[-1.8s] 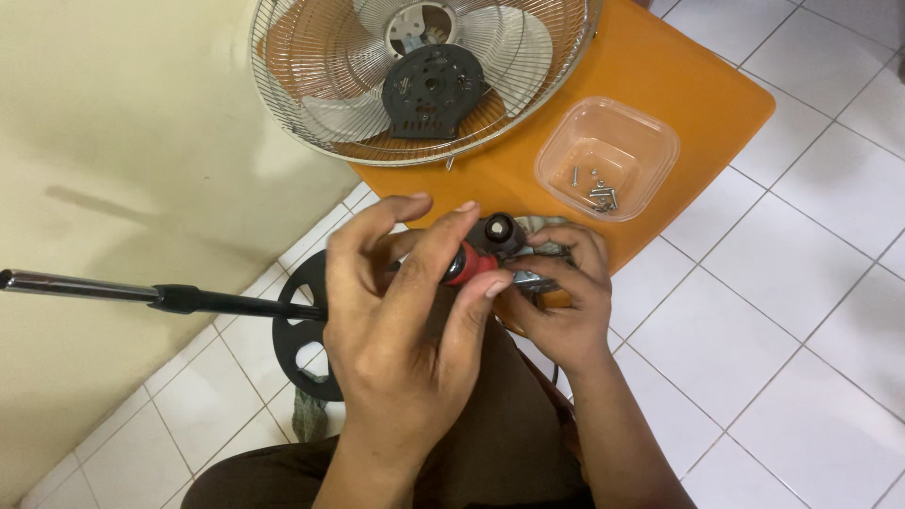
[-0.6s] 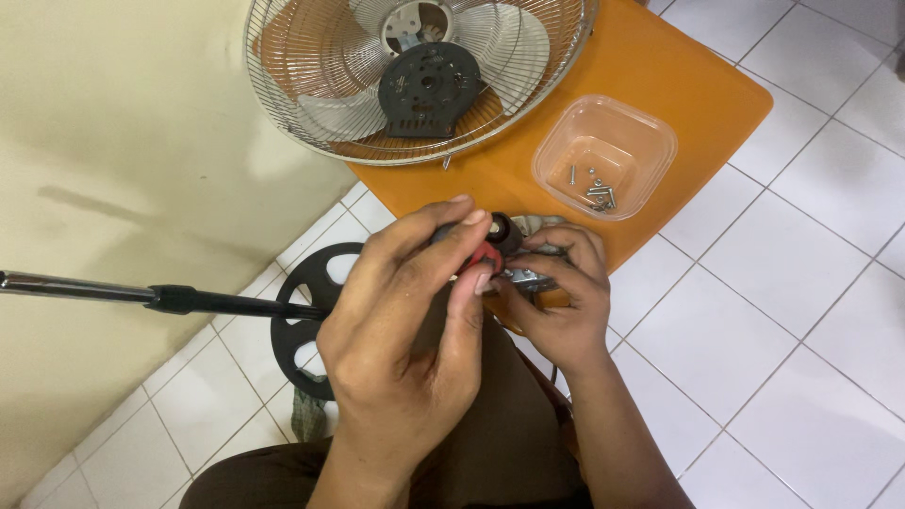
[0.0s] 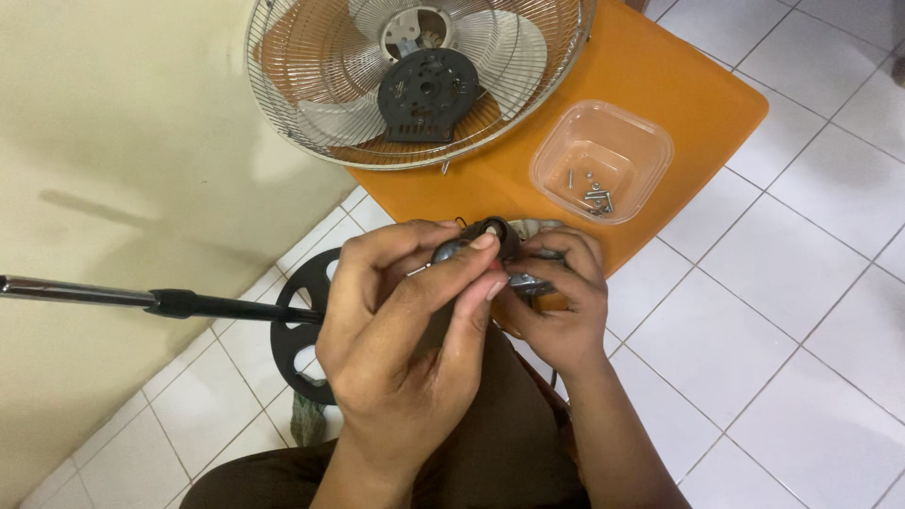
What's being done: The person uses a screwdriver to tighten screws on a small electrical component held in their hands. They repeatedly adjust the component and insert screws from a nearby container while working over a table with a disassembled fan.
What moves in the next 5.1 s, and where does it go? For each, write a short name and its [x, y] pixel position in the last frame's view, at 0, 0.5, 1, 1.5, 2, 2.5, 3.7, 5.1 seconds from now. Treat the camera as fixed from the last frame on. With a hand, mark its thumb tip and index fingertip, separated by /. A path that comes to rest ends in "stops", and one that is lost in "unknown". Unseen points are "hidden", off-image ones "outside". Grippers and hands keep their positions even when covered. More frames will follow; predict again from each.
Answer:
red and black screwdriver: [467, 263] [477, 259] [488, 278] [480, 260] [479, 267] [486, 273] [460, 243] [458, 244]
left hand: [501, 271]/[482, 236] [470, 264]/[461, 215] [514, 291]/[477, 244] [473, 270]/[465, 223] [510, 285]/[480, 242] [515, 292]/[475, 237] [467, 238]/[441, 204] [465, 243]/[433, 224]

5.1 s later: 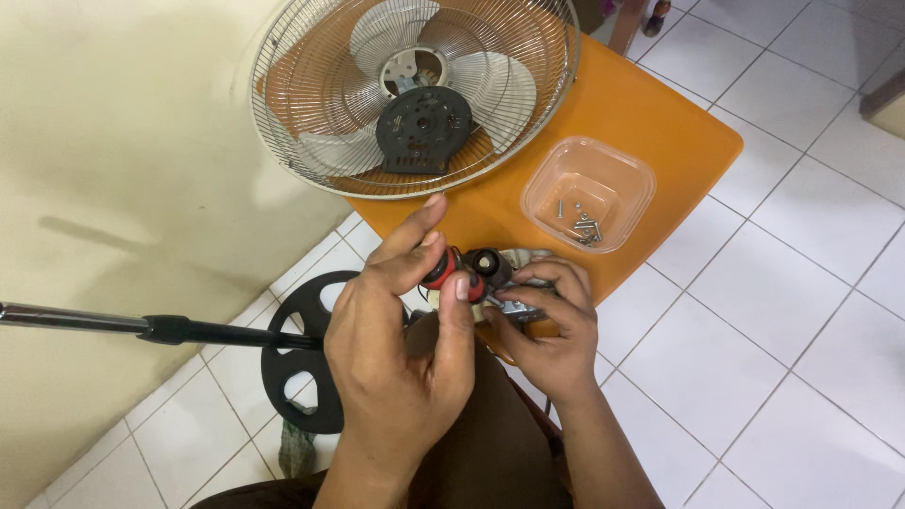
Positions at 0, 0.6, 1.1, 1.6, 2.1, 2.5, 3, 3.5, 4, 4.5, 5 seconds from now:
red and black screwdriver: [452, 274] [456, 273] [467, 283] [455, 272] [447, 273] [458, 279] [463, 275] [463, 276] [467, 275] [475, 276] [470, 265]
left hand: [459, 273]/[429, 257] [455, 276]/[439, 260] [491, 285]/[457, 258] [452, 283]/[437, 281] [453, 270]/[427, 230] [493, 283]/[446, 245] [453, 285]/[442, 238] [471, 279]/[455, 248] [495, 289]/[457, 250] [471, 294]/[458, 244] [465, 272]/[462, 225]

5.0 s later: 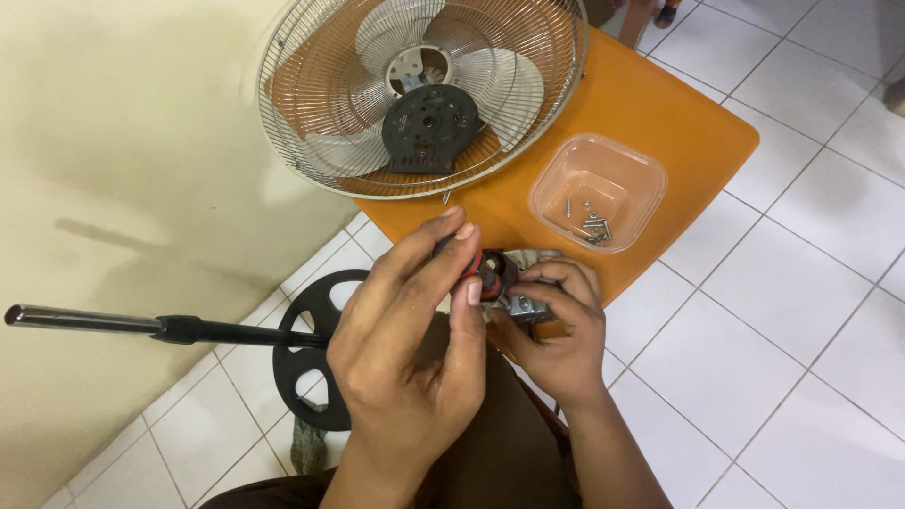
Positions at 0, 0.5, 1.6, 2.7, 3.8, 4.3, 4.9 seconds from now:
red and black screwdriver: [474, 269] [464, 271] [469, 278] [476, 287] [477, 278] [470, 273] [495, 283]
left hand: [468, 275]/[464, 227] [483, 279]/[461, 241] [467, 282]/[462, 248] [507, 293]/[466, 256] [480, 286]/[460, 250] [500, 281]/[462, 272] [521, 301]/[484, 256]

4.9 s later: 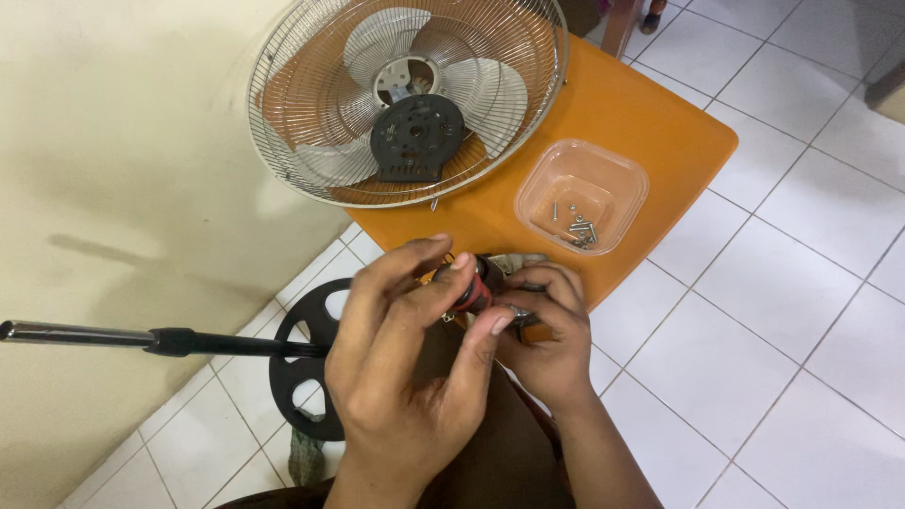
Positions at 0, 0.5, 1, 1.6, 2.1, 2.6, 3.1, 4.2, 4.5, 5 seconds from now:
left hand: [498, 308]/[459, 265] [462, 294]/[453, 251] [476, 306]/[415, 246] [475, 289]/[460, 252] [493, 300]/[456, 266] [473, 304]/[459, 266] [477, 297]/[459, 261] [491, 312]/[453, 270] [480, 298]/[450, 265] [503, 305]/[450, 287]

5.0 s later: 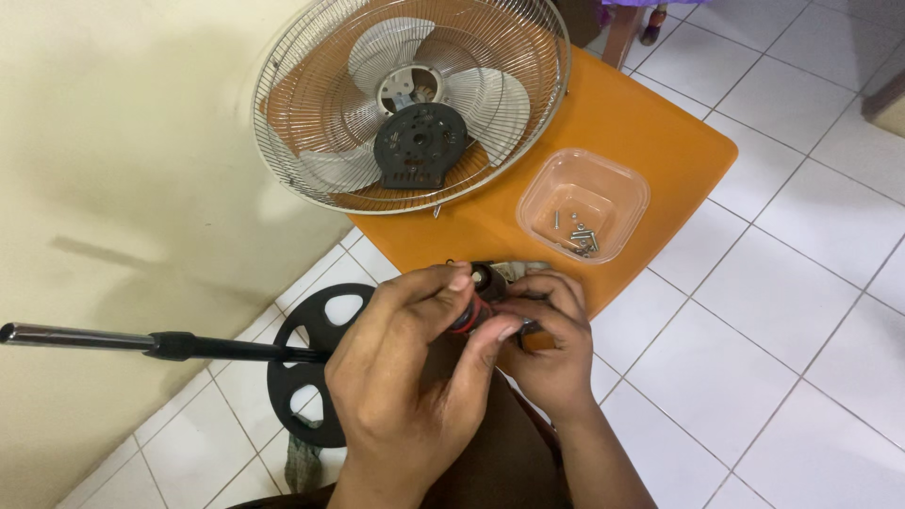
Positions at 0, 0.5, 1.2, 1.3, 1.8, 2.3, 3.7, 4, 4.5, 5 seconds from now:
red and black screwdriver: [471, 311] [448, 290] [444, 291] [438, 298] [451, 301] [455, 299] [461, 306] [464, 307] stops
left hand: [510, 311]/[459, 294] [469, 292]/[437, 268] [493, 296]/[429, 266] [479, 286]/[423, 268] [490, 285]/[452, 268] [489, 291]/[457, 270] [498, 298]/[470, 279] [501, 302]/[475, 280] [502, 306]/[477, 285] [506, 312]/[483, 289]

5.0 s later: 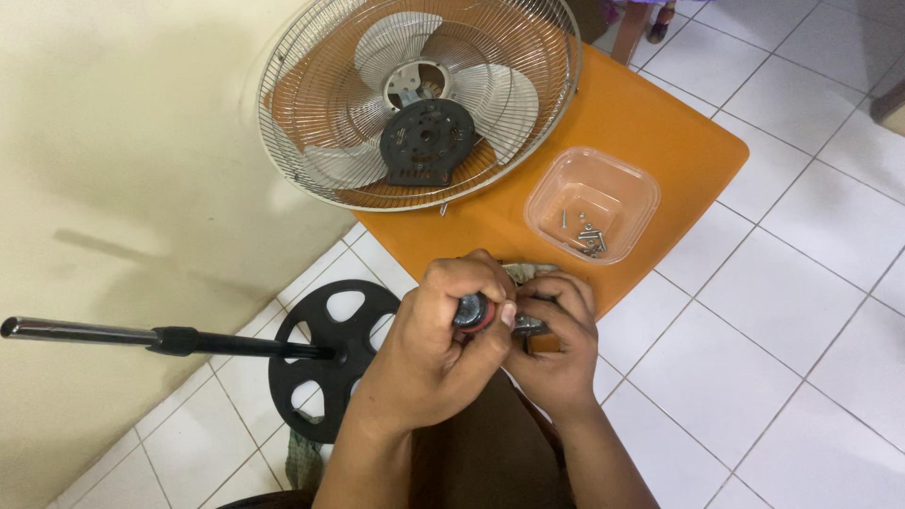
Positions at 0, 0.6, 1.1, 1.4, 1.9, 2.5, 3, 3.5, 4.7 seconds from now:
red and black screwdriver: [475, 312] [475, 313] [474, 315] [473, 315] [471, 313] [450, 293] [453, 297] [453, 296] [468, 315]
left hand: [514, 313]/[492, 290] [515, 317]/[495, 292] [514, 319]/[496, 297] [513, 321]/[496, 298] [514, 314]/[496, 291] [490, 288]/[463, 266] [496, 301]/[473, 277] [498, 305]/[473, 285] [510, 341]/[499, 301]

